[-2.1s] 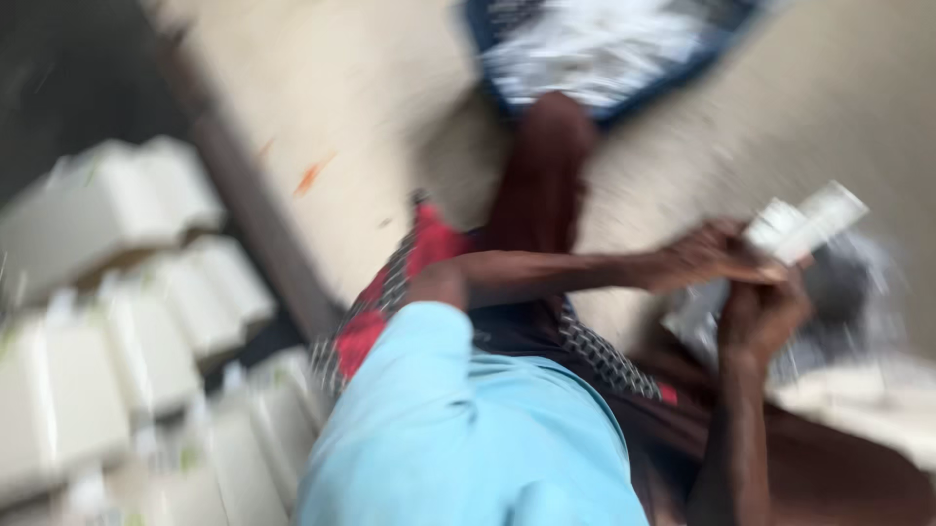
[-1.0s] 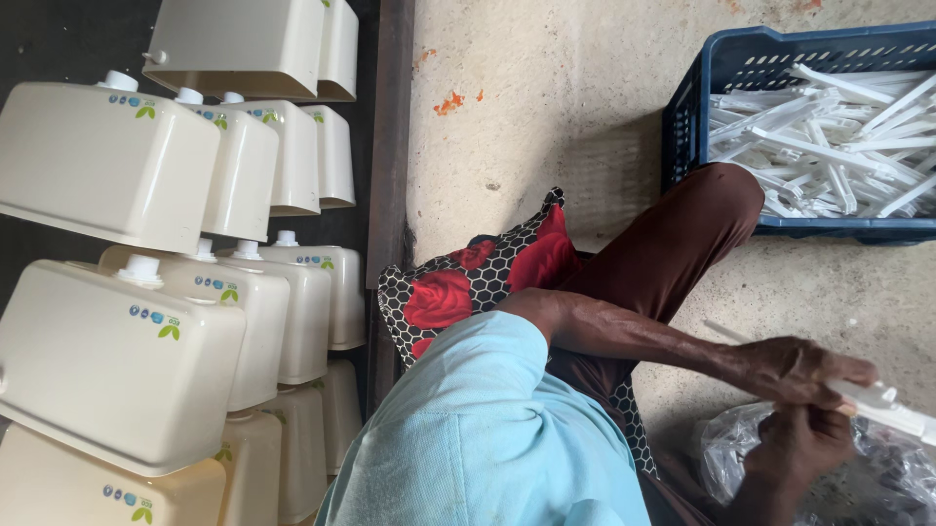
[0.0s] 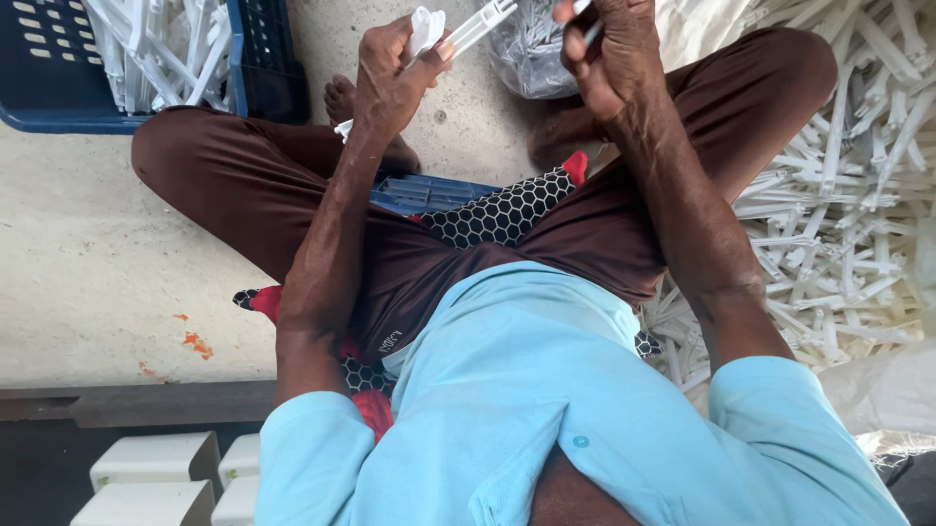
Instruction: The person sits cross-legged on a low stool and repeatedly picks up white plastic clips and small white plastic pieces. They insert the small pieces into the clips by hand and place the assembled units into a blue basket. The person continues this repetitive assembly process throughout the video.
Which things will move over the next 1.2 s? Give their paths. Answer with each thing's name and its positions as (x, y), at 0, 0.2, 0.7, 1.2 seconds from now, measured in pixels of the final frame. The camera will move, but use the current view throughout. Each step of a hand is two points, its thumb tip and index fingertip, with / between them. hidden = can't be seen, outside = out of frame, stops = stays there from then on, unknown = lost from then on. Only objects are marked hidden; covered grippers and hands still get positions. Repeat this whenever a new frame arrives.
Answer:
handful of small plastic pieces: (588, 20) (573, 42) (561, 44) hidden
left hand: (451, 39)/(453, 37) (450, 52)/(449, 51) (445, 46)/(441, 46) (459, 60)/(451, 48)
right hand: outside outside/(570, 11) (559, 9)/(555, 34) (550, 19)/(550, 36)

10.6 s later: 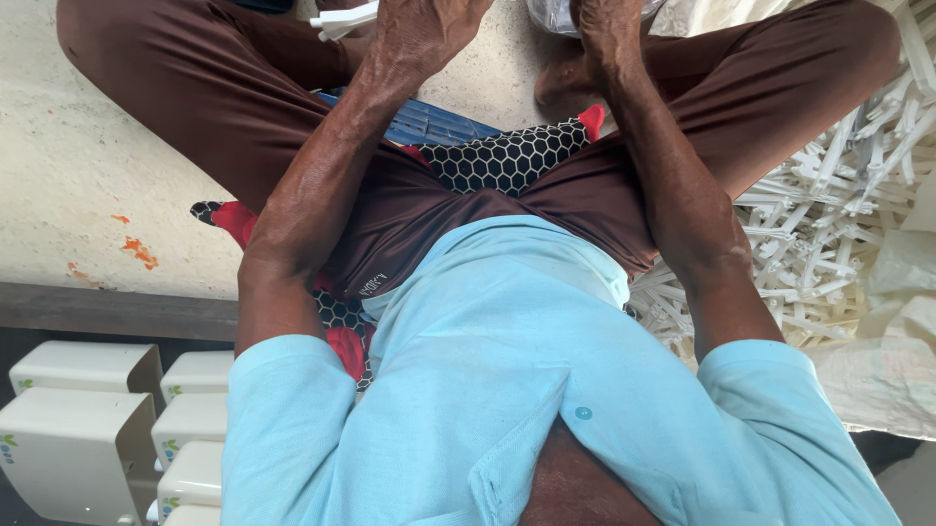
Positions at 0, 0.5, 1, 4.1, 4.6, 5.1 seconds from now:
bunch of long white plastic clips: hidden hidden outside (376, 1) stops

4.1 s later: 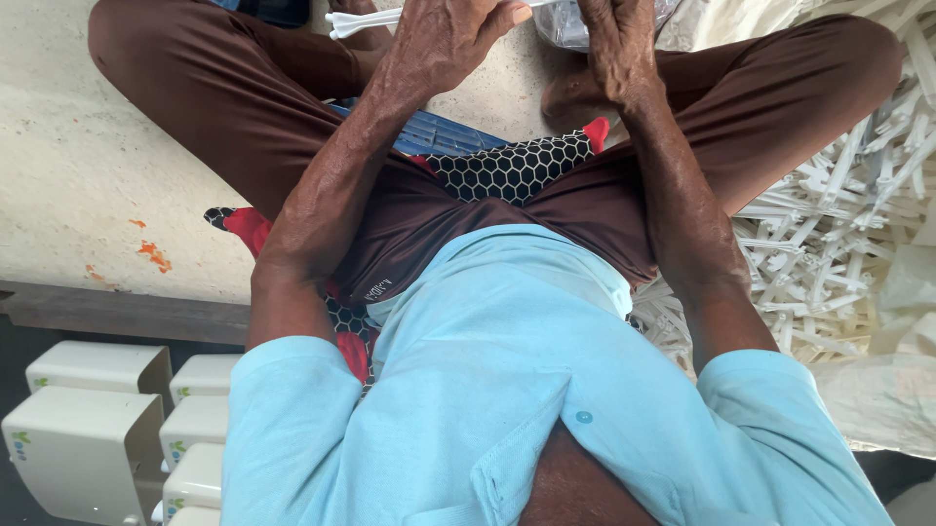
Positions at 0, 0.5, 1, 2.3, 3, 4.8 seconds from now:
right hand: outside outside outside outside outside outside/(581, 20)

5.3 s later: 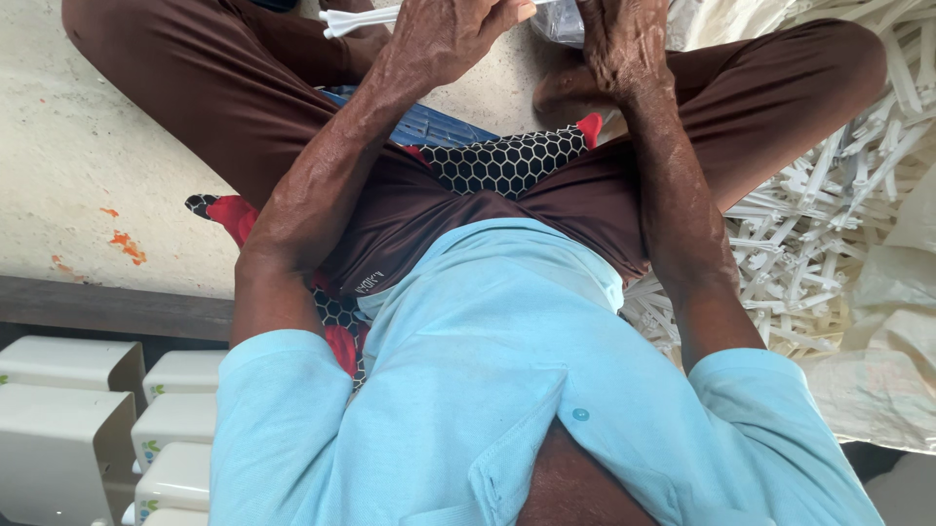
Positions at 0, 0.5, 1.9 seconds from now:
bunch of long white plastic clips: (384, 10) (382, 10) outside
right hand: (592, 9)/outside outside outside

